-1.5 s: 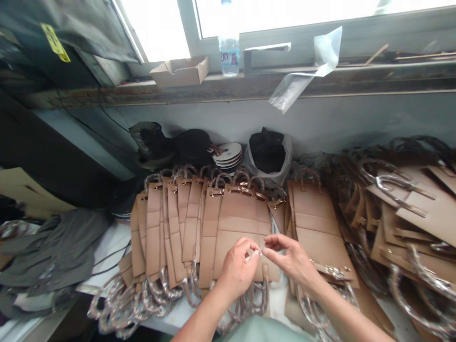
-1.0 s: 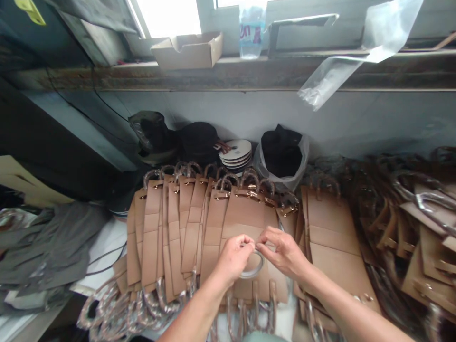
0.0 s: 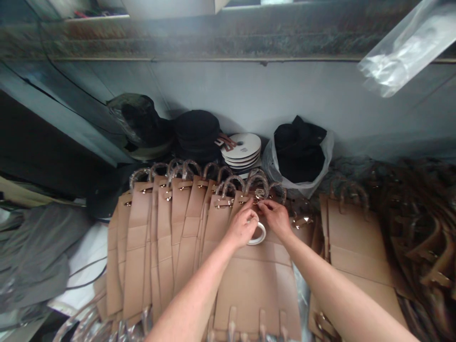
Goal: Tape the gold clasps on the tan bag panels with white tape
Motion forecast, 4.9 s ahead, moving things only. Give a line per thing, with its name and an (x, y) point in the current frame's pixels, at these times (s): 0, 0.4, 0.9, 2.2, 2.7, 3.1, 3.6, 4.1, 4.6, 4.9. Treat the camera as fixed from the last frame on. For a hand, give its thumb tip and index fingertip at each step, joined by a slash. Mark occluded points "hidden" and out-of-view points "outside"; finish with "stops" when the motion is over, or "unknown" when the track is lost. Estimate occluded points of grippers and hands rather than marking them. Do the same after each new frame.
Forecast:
white tape roll: (256, 233) (255, 235) (256, 239) (249, 276) (250, 257) (254, 259) (261, 268) (256, 268) stops
left hand: (256, 220)/(259, 223) (255, 221)/(258, 224) (253, 230)/(255, 234) (257, 274)/(266, 265) (252, 256)/(253, 237) (255, 259)/(255, 236) (262, 259)/(265, 262) (255, 244)/(253, 250) stops
right hand: (260, 203)/(257, 205) (258, 205)/(256, 205) (260, 207)/(258, 208) (259, 269)/(259, 269) (266, 248)/(265, 253) (261, 259)/(262, 260) (269, 260)/(271, 264) (285, 221)/(285, 226) (278, 210)/(278, 213) (279, 210)/(278, 213)

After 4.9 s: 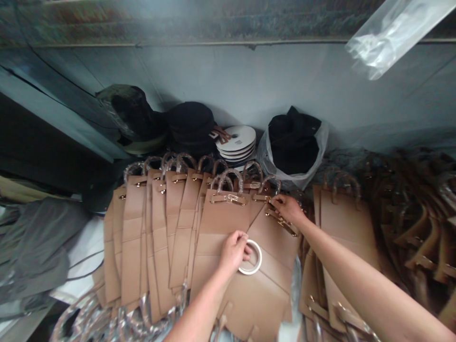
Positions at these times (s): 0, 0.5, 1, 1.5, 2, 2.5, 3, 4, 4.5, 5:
white tape roll: (249, 256) (249, 256) (255, 257) (243, 255) (244, 250) (238, 263) (232, 253) (231, 254) stops
left hand: (248, 235)/(248, 241) (249, 233)/(247, 239) (252, 239)/(252, 240) (246, 255)/(246, 235) (244, 254)/(248, 238) (238, 241)/(237, 245) (226, 231)/(227, 238) stops
right hand: (272, 201)/(271, 205) (270, 202)/(270, 205) (272, 217)/(271, 219) (251, 249)/(251, 251) (252, 251)/(254, 254) (242, 248)/(246, 251) (229, 202)/(230, 205) (228, 203)/(230, 204) (228, 200)/(230, 206) (228, 202)/(227, 202)

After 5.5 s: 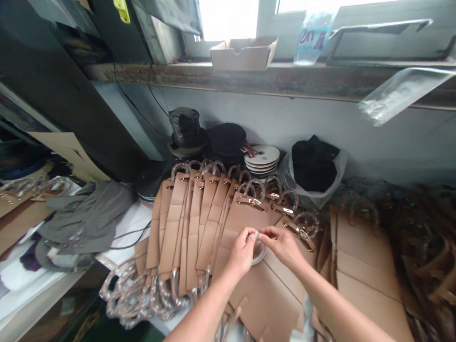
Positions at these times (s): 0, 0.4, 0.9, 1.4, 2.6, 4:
white tape roll: (256, 249) (264, 237) (270, 225) (282, 214) (275, 213) (228, 242)
stack of tan bag panels: (273, 283) (273, 283) (273, 283) (273, 283) (273, 283) (265, 274)
left hand: (255, 234)/(258, 237) (264, 237)/(270, 236) (277, 223)/(279, 229) (281, 203)/(283, 207) (276, 202)/(280, 200) (231, 226)/(230, 228)
right hand: (261, 234)/(261, 235) (268, 236)/(270, 240) (280, 224)/(278, 224) (300, 198)/(296, 201) (277, 192)/(275, 193) (305, 255)/(301, 255)

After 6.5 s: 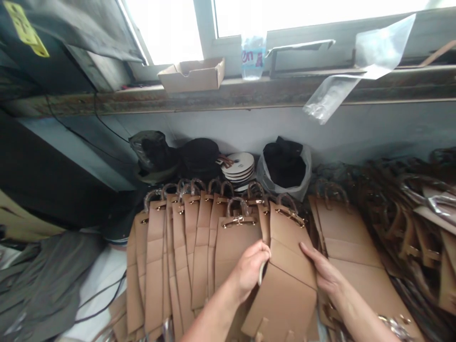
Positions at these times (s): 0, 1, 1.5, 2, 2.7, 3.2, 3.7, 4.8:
white tape roll: (262, 270) (256, 297) outside outside (279, 316) (250, 285) (241, 254) (240, 255)
stack of tan bag panels: (285, 276) outside (358, 254) stops
left hand: (268, 253)/(266, 257) (258, 272)/(255, 272) outside/(322, 340) outside/(333, 321) (285, 313)/(291, 318) (251, 264)/(251, 268) (238, 238)/(241, 241) (236, 239)/(240, 241)
right hand: (300, 244)/(295, 246) outside (374, 307)/(349, 284) outside (292, 311)/(294, 314) (254, 265)/(259, 269) (241, 227)/(245, 231) (245, 227)/(242, 230)

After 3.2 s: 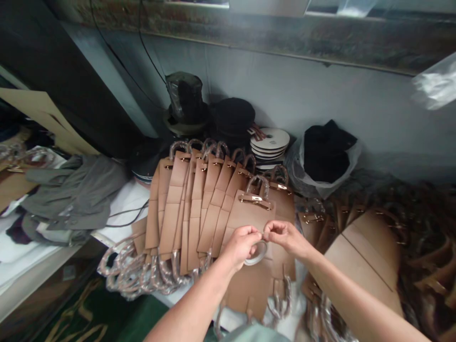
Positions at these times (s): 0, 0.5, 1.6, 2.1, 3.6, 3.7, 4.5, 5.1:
white tape roll: (255, 252) (250, 224) (248, 224) (244, 221) hidden hidden outside (283, 267)
pair of tan bag panels: (246, 247) (246, 247) (246, 247) (246, 247) outside outside (394, 277) (394, 277)
left hand: (260, 235)/(259, 239) (251, 210)/(253, 214) (248, 210)/(251, 212) (237, 214)/(240, 220) unknown
right hand: (266, 237)/(269, 242) (257, 201)/(258, 205) (258, 203)/(254, 204) (283, 202)/(288, 199) unknown

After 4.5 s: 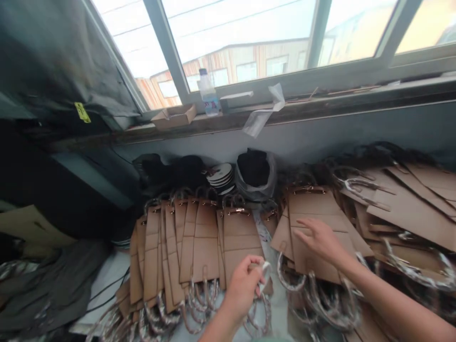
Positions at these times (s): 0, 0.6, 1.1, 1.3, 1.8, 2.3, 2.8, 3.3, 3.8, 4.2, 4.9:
white tape roll: (264, 276) (229, 251) (228, 239) (234, 235) (232, 221) (233, 222) (233, 222) (229, 219) (225, 231) (219, 234) (220, 242)
tan bag panel: (241, 242) (241, 242) (241, 242) (241, 242) (241, 242) (241, 242) (241, 242) (240, 244) (246, 248) (246, 251) (248, 272)
left hand: (263, 265)/(264, 264) (233, 249)/(235, 239) (229, 225)/(230, 231) (231, 221)/(233, 226) (232, 213)/(234, 214) (232, 215)/(234, 215) (232, 215)/(234, 215) (227, 215)/(229, 218) (223, 223)/(226, 228) (220, 232)/(222, 233) (219, 241)/(216, 231)
right hand: (296, 231)/(295, 222) (232, 244)/(237, 251) (228, 224)/(231, 230) (233, 208)/(236, 212) (237, 206)/(239, 211) (237, 206)/(239, 210) (237, 207)/(239, 208) (239, 209)/(240, 211) (248, 208)/(251, 211) (247, 212)/(250, 213) (246, 224)/(250, 223)

